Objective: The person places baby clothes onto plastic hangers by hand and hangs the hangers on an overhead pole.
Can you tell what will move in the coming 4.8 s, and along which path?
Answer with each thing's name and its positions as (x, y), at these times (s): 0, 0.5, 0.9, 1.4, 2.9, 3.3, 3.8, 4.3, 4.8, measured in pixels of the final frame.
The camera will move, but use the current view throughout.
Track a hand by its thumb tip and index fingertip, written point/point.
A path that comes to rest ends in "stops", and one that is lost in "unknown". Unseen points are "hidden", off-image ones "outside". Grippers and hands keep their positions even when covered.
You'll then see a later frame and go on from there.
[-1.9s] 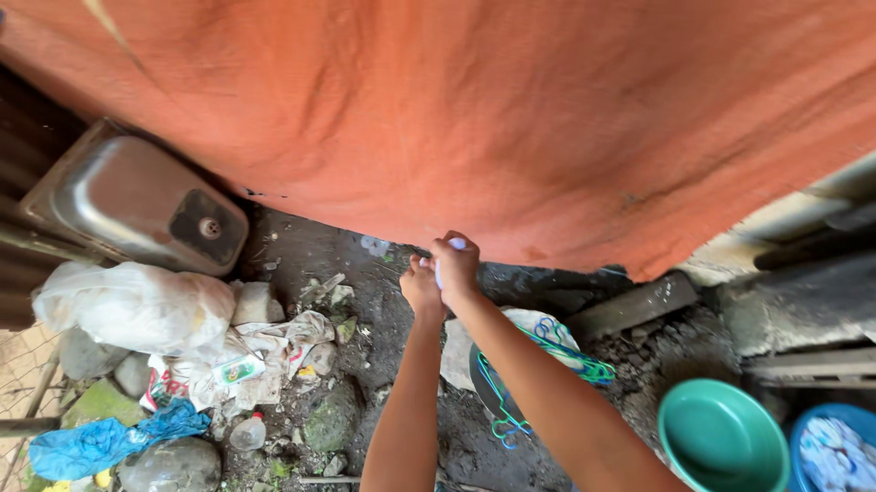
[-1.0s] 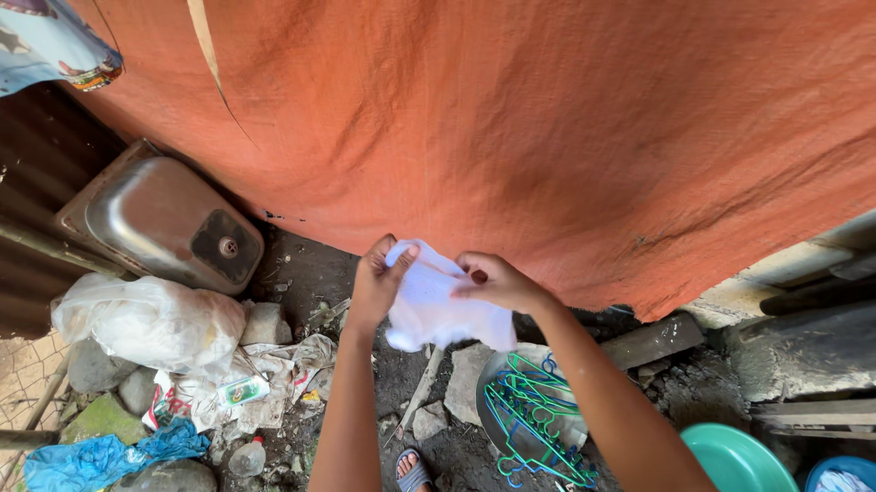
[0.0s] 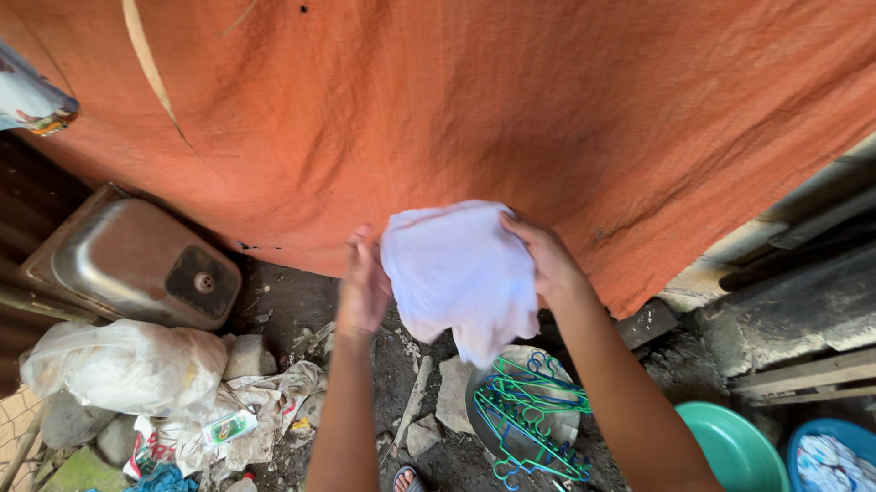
white baby tank top: (460, 276) (465, 282) (473, 283) (470, 362) (506, 321) (512, 329) (516, 358) (508, 364) (524, 332)
green plastic hanger: hidden hidden hidden hidden (533, 386) (533, 386) (533, 386) (555, 398) (634, 429)
left hand: (384, 257)/(394, 244) (436, 318)/(446, 316) (452, 357)/(442, 290) (467, 329)/(484, 306) (461, 294)/(455, 283) (508, 335)/(508, 303) (509, 370)/(506, 340) (501, 373)/(496, 346) (503, 336)/(500, 304)
right hand: (503, 221)/(486, 214) (507, 224)/(503, 209) (551, 216)/(545, 215) (476, 341)/(477, 323) (577, 320)/(583, 289) (568, 365)/(569, 354) (546, 417)/(539, 400) (547, 401)/(548, 396) (602, 393)/(604, 391)

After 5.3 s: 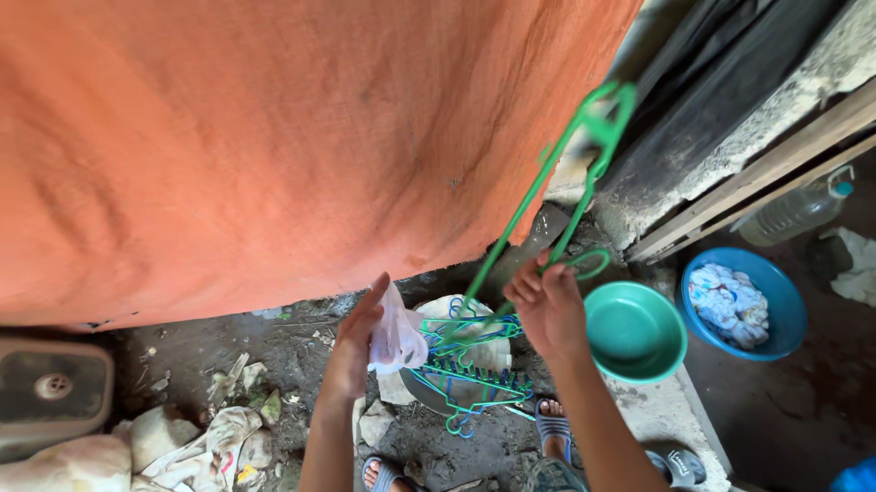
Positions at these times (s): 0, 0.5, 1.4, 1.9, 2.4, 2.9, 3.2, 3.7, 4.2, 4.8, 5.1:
white baby tank top: (394, 336) (391, 351) (415, 349) (334, 328) (334, 326) (338, 346) (355, 356) (353, 347) (329, 368) (216, 452) outside
green plastic hanger: (550, 219) (422, 233) (277, 217) (332, 267) (325, 282) (383, 275) (409, 273) (403, 271) (361, 281) (235, 368) (182, 432)
left hand: (378, 313)/(386, 280) (353, 310)/(379, 274) (392, 346)/(331, 266) (273, 305)/(275, 268) (263, 296)/(261, 254) (263, 309)/(265, 282) (255, 290)/(244, 277) (259, 319)/(250, 279) (244, 357)/(233, 340) outside/(82, 475) outside
right hand: (552, 270)/(538, 270) (470, 270)/(457, 272) (298, 215)/(301, 222) (377, 257)/(378, 258) (376, 284)/(375, 278) (433, 265)/(430, 262) (454, 262)/(452, 269) (431, 257)/(420, 249) (373, 262)/(363, 264) (255, 338)/(243, 334) (205, 397)/(179, 397)

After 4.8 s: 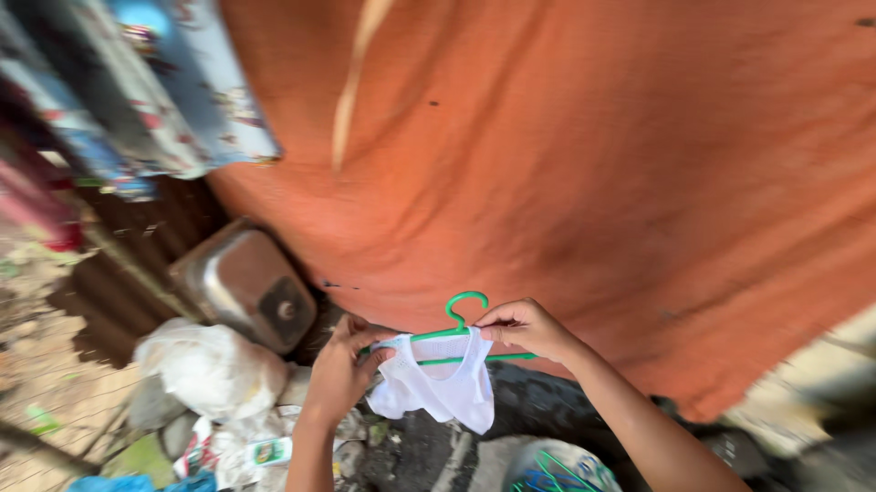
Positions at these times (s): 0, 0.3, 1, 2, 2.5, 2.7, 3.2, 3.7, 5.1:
white baby tank top: (435, 381) (397, 394) (320, 476) (382, 398) (395, 375) (390, 378) (419, 395) (369, 419) (353, 410)
green plastic hanger: (456, 343) (407, 357) (299, 415) (424, 329) (434, 323) (438, 325) (382, 325) (518, 300) (400, 306)
left hand: (391, 354)/(388, 337) (347, 372)/(342, 362) (263, 450)/(243, 452) (287, 403)/(286, 397) (311, 382)/(297, 371) (298, 383)/(285, 382) (381, 363)/(370, 353) (337, 370)/(338, 360) (336, 347)/(345, 336)
right hand: (488, 332)/(479, 325) (449, 344)/(435, 334) (334, 375)/(328, 370) (446, 310)/(445, 311) (462, 306)/(461, 313) (464, 306)/(464, 311) (413, 317)/(414, 305) (456, 288)/(457, 300) (368, 404)/(375, 411)

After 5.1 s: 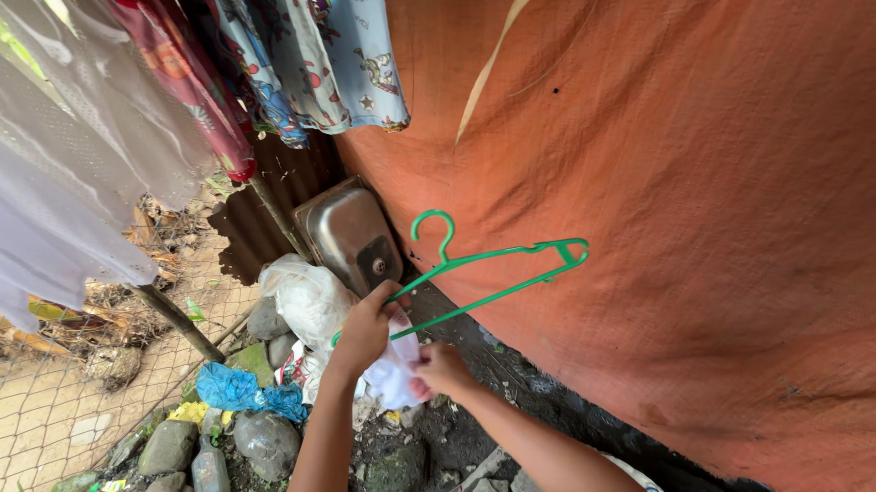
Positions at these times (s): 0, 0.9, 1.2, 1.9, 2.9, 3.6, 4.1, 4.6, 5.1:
white baby tank top: (393, 366) (437, 388) (427, 379) (433, 369) (434, 364) (419, 353) (406, 358) (393, 358) (374, 363)
green plastic hanger: (458, 284) (446, 339) (436, 335) (437, 347) (393, 341) (357, 336) (358, 330) (356, 327) (377, 316)
left hand: (390, 306)/(400, 298) (380, 347)/(385, 346) (374, 353)/(384, 348) (407, 355)/(417, 321) (353, 354)/(362, 344) (337, 331)/(336, 318) (351, 321)/(352, 312) (344, 324)/(342, 299) (306, 316)/(301, 311)
right hand: (408, 366)/(414, 374) (553, 321)/(482, 311) (578, 318)/(491, 319) (482, 310)/(470, 310) (502, 296)/(487, 285) (481, 288)/(483, 263) (457, 289)/(447, 285) (435, 316)/(435, 310) (431, 303)/(420, 297)

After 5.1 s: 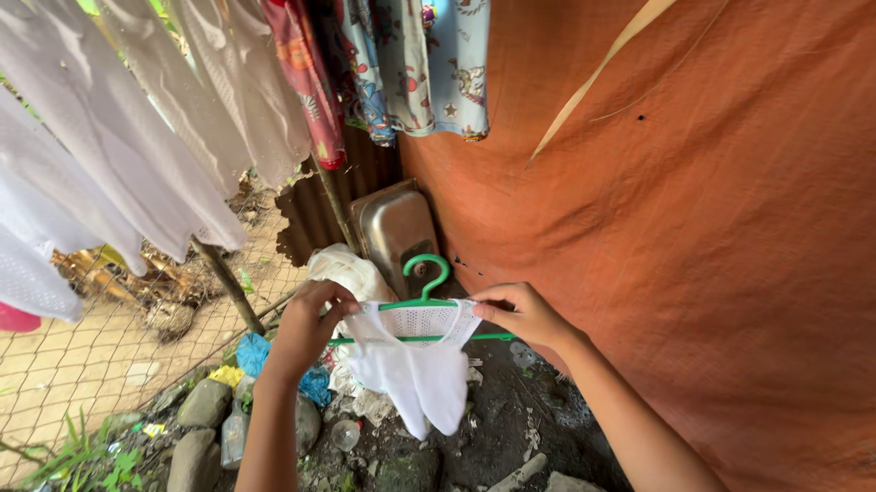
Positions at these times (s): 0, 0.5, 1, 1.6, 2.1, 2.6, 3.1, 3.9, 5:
white baby tank top: (413, 362) (412, 350) (373, 345) (361, 334) (333, 395) (184, 403) outside outside hidden
green plastic hanger: (422, 317) (400, 307) (366, 293) (342, 290) (311, 340) (121, 348) outside outside hidden
left hand: (355, 308)/(351, 303) (349, 306)/(334, 295) (420, 362)/(404, 343) (359, 373)/(346, 363) (269, 347)/(263, 338) (83, 357)/(36, 348) outside outside (431, 330)/(428, 318)
right hand: (475, 312)/(464, 305) (453, 304)/(457, 301) (416, 299)/(409, 289) (396, 294)/(397, 287) (380, 322)/(380, 316) (276, 349)/(203, 315) outside outside (470, 335)/(472, 328)

